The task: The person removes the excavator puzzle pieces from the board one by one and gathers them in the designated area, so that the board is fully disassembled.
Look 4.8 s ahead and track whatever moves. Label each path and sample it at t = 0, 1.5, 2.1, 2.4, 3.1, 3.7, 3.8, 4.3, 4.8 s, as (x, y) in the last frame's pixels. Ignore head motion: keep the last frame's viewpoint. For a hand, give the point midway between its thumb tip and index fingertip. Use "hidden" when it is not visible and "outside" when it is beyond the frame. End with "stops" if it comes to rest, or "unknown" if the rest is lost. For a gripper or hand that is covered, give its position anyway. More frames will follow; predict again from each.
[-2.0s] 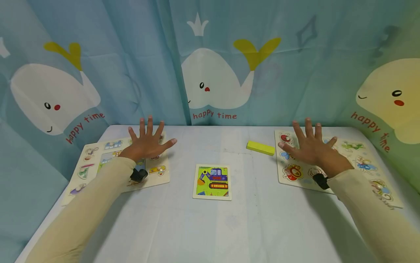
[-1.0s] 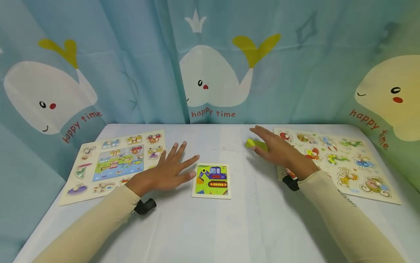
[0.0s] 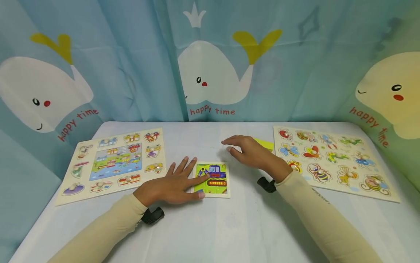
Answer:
green corner puzzle piece with excavator arm: (203, 169) (203, 169) (203, 169) (203, 169) (203, 169) (204, 167) (204, 167) (209, 162) (226, 161)
right hand: (233, 146) (209, 166) (208, 164) (210, 166) (209, 163) (209, 165) (209, 165) (217, 157) (234, 158)

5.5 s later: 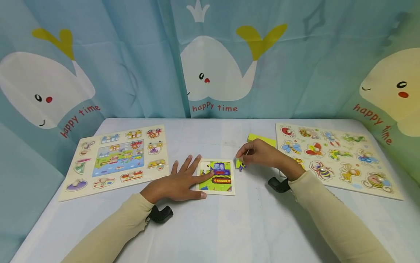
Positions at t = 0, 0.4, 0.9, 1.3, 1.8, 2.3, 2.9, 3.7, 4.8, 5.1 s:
right hand: (247, 160) (247, 162) (247, 162) (246, 163) (247, 153) (232, 155) (221, 162) (219, 166) (222, 159) (227, 156)

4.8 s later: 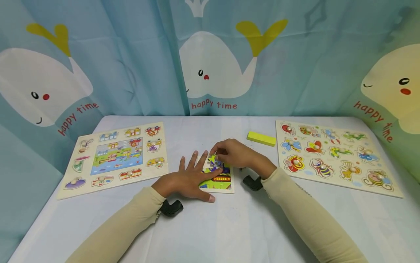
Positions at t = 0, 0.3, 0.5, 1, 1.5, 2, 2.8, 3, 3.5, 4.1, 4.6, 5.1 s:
puzzle piece with blue excavator cab window: (215, 160) (219, 158) (226, 157) (237, 159) (250, 161) (254, 165) stops
right hand: (222, 157) (227, 154) (233, 153) (244, 155) (257, 158) (261, 161) (253, 155) (246, 154) (234, 158) (232, 164) (232, 167) (229, 162)

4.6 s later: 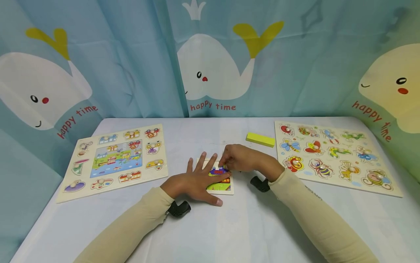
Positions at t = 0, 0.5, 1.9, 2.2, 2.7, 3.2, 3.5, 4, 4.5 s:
green corner puzzle piece with cab rear: (225, 167) (224, 164) (251, 162) (259, 163) (267, 166) stops
right hand: (231, 168) (229, 163) (257, 158) (266, 159) (275, 163) (275, 164) (275, 164) (271, 157) (254, 150)

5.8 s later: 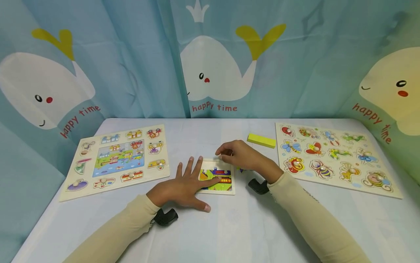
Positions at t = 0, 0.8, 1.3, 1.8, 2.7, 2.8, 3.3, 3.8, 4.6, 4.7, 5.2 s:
green puzzle piece with orange bucket: (205, 175) (205, 175) (205, 175) (206, 175) (206, 171) (207, 170) (213, 167) (229, 169) (242, 177) stops
right hand: (227, 157) (215, 166) (214, 167) (214, 169) (214, 163) (216, 162) (221, 161) (238, 164) (251, 174) stops

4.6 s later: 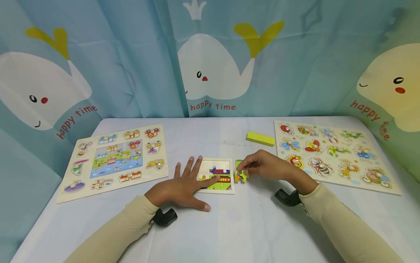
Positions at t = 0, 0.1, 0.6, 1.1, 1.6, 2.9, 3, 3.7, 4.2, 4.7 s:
right hand: (250, 173) (250, 174) (250, 173) (239, 167) (227, 164) (224, 165) (223, 165) (222, 166) (220, 163) (223, 162)

